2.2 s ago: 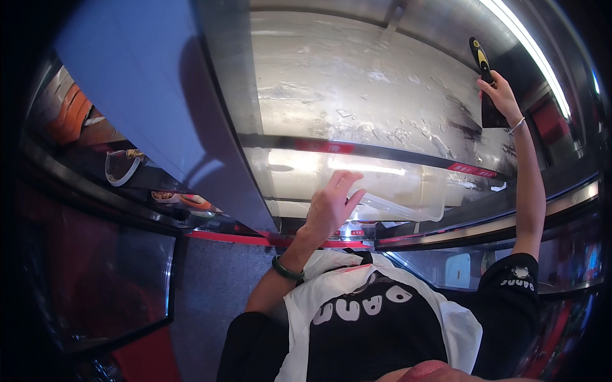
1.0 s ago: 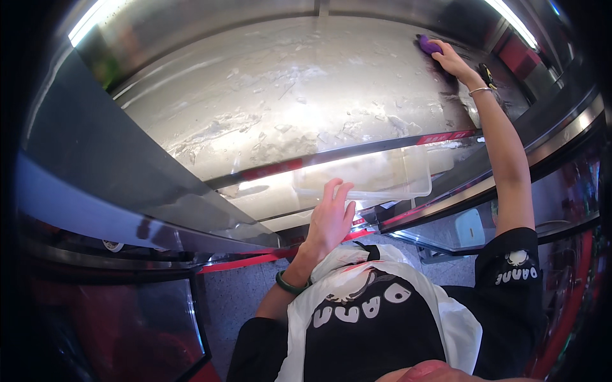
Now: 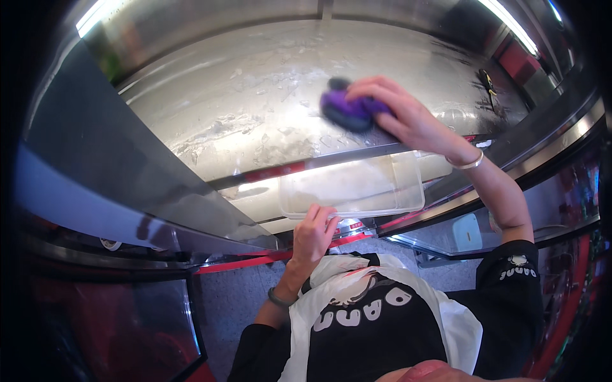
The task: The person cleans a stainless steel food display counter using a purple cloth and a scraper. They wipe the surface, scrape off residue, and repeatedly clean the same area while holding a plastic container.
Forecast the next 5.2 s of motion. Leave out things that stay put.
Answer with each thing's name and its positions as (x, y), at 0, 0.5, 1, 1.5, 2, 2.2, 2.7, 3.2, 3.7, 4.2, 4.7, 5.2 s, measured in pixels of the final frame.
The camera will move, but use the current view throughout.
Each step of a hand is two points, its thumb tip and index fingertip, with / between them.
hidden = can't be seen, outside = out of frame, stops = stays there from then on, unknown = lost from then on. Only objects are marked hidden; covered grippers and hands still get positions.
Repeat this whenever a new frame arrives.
purple and dark gray cloth: (350, 105) (414, 37) (353, 89) (337, 35) (345, 152) (350, 97) (335, 200) (335, 190) (343, 169) (354, 175) (367, 165) (379, 155)
clear plastic container: (351, 186) (354, 192) (351, 190) (349, 189) (344, 194) (334, 194) (313, 198) (326, 196) stops
left hand: (335, 219)/(332, 214) (338, 218)/(334, 213) (336, 219)/(332, 212) (335, 217)/(332, 210) (332, 224)/(329, 219) (322, 233)/(318, 229) (322, 225)/(322, 216) (318, 162)/(329, 158) (314, 154)/(328, 149) (333, 150)/(340, 144) (392, 173)/(384, 173) (405, 187)/(386, 183)
right hand: (392, 109)/(369, 94) (415, 34)/(414, 30) (372, 91)/(347, 87) (335, 34)/(330, 27) (367, 142)/(341, 140) (360, 98)/(334, 87) (347, 209)/(329, 198) (341, 171)/(337, 163) (343, 159)/(342, 153) (337, 174)/(345, 162) (355, 163)/(344, 168) (374, 145)/(365, 153)

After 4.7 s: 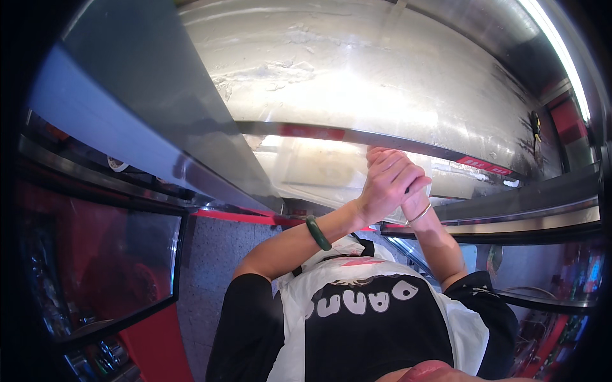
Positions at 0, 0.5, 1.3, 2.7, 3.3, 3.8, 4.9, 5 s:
purple and dark gray cloth: (401, 160) (415, 154) hidden (478, 66) (446, 36) (483, 137) (491, 78) (493, 75)
clear plastic container: (350, 178) (350, 178) (350, 178) (354, 176) (354, 179) (353, 174) (445, 182) (445, 182)
left hand: (424, 177)/(416, 174) (428, 195)/(412, 184) (403, 170)/(390, 164) (358, 207)/(359, 192) (361, 208)/(361, 195) (358, 200)/(368, 195) (485, 77)/(477, 60) (488, 72)/(481, 58)
right hand: (387, 153)/(375, 154) (414, 143)/(402, 147) (429, 151)/(416, 149) (473, 70)/(473, 60) (464, 58)/(451, 42) (494, 156)/(497, 138) (539, 234)/(542, 233) (535, 234)/(539, 234)

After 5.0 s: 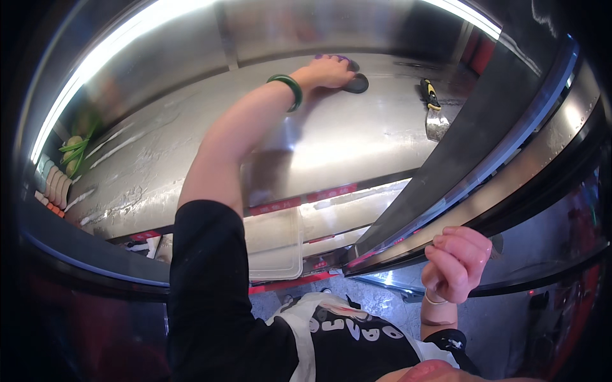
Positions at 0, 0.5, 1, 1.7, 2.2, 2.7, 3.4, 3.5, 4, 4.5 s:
purple and dark gray cloth: (348, 74) (395, 75) (398, 77) (362, 129) (397, 71) (436, 133) (275, 157) (275, 157) (290, 151) (298, 117)
scraper with black and yellow handle: (433, 108) (433, 108) (415, 55) (349, 103) (396, 60) (430, 107) (349, 84) (299, 128) (379, 138) (431, 114)
left hand: (353, 74)/(346, 63) (412, 84)/(427, 80) (404, 69)/(402, 60) (321, 110)/(332, 96) (388, 73)/(381, 65) (406, 127)/(420, 122) (290, 79)/(309, 70) (305, 75)/(322, 74) (302, 95)/(300, 97) (292, 112)/(283, 104)
right hand: (424, 250)/(427, 249) (421, 251)/(422, 252) (429, 247)/(426, 248) (429, 242)/(429, 249) (430, 251)/(429, 253) (435, 247)/(433, 249) (393, 177)/(384, 162) (356, 123)/(356, 106) (396, 65)/(406, 58) (447, 84)/(453, 90)

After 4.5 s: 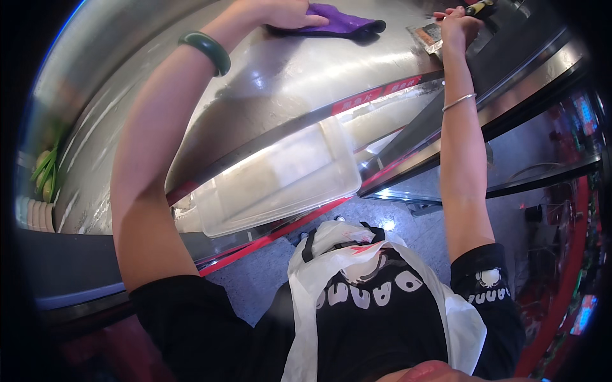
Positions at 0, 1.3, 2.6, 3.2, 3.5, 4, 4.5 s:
purple and dark gray cloth: (335, 23) (325, 20) hidden (277, 2) (381, 42) (239, 10) (309, 247)
scraper with black and yellow handle: (449, 27) (428, 27) (533, 201) (519, 179) (505, 146) outside (341, 1)
left hand: (322, 21)/(300, 18) (316, 20)/(300, 6) (468, 73)/(471, 62) (296, 13)/(285, 3) (353, 49)/(353, 24) outside (264, 247)/(274, 220)
right hand: (453, 5)/(457, 11) outside (558, 202)/(556, 189) (544, 177)/(541, 160) (528, 142)/(529, 121) outside outside

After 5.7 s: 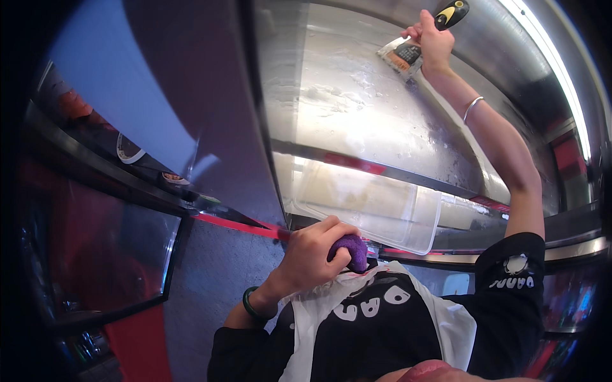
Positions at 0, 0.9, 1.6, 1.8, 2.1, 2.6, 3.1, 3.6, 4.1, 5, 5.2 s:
purple and dark gray cloth: (350, 252) (346, 273) (364, 286) (363, 286) (365, 280) (366, 284) (368, 277) (364, 238) (352, 232) (411, 284) (457, 243)
scraper with black and yellow handle: (423, 40) (384, 32) (345, 73) (400, 24) (349, 29) (422, 38) (434, 89) (494, 118) (450, 93) (415, 221) (412, 254)
clear plastic container: (367, 204) (364, 211) (372, 216) (371, 215) (372, 214) (373, 216) (373, 210) (373, 194) (369, 187) (375, 194) (375, 194)
left hand: (347, 246)/(358, 228) (367, 262)/(350, 251) (377, 277)/(357, 271) (383, 278)/(359, 269) (386, 274)/(362, 267) (381, 275)/(363, 266) (382, 264)/(366, 257) (376, 228)/(361, 223) (357, 220)/(350, 207) (438, 247)/(444, 245) (442, 256)/(456, 247)
right hand: (409, 9)/(410, 30) (369, 4)/(372, 21) (336, 12)/(340, 39) outside/(385, 11) outside/(350, 12) (413, 6)/(413, 24) (436, 42)/(437, 64) (500, 81)/(488, 98) (463, 49)/(457, 62) (462, 240)/(443, 217) (476, 232)/(470, 210)

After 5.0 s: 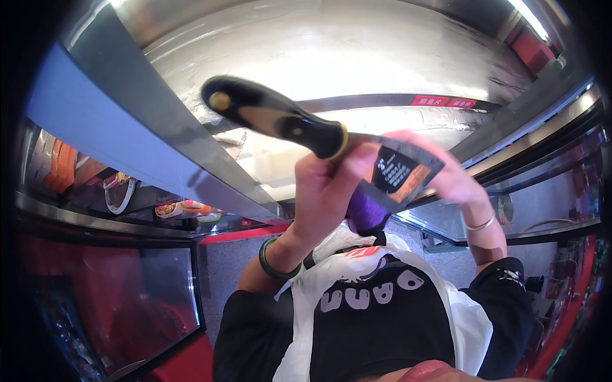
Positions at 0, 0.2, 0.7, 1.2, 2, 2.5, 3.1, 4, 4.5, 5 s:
purple and dark gray cloth: (366, 210) (415, 154) (322, 32) (370, 43) (411, 10) outside (353, 127) (437, 46) (489, 69) (449, 27)
scraper with black and yellow handle: (330, 140) (333, 171) (287, 196) (306, 182) (312, 201) (323, 208) (312, 225) (322, 236) (322, 223) (301, 217)
left hand: (370, 157)/(381, 154) (371, 161)/(385, 146) (324, 194)/(332, 183) (333, 190)/(339, 183) (333, 192)/(336, 181) (340, 197)/(344, 187) (333, 236)/(336, 223) (340, 242)/(344, 235) (341, 229)/(344, 219) (341, 209)/(350, 199)
right hand: (403, 141)/(377, 130) (429, 133)/(414, 115) (357, 34)/(347, 33) (410, 46)/(392, 30) (420, 14)/(415, 6) outside (358, 101)/(342, 73) (424, 46)/(420, 39) (468, 51)/(473, 53) (450, 31)/(449, 30)

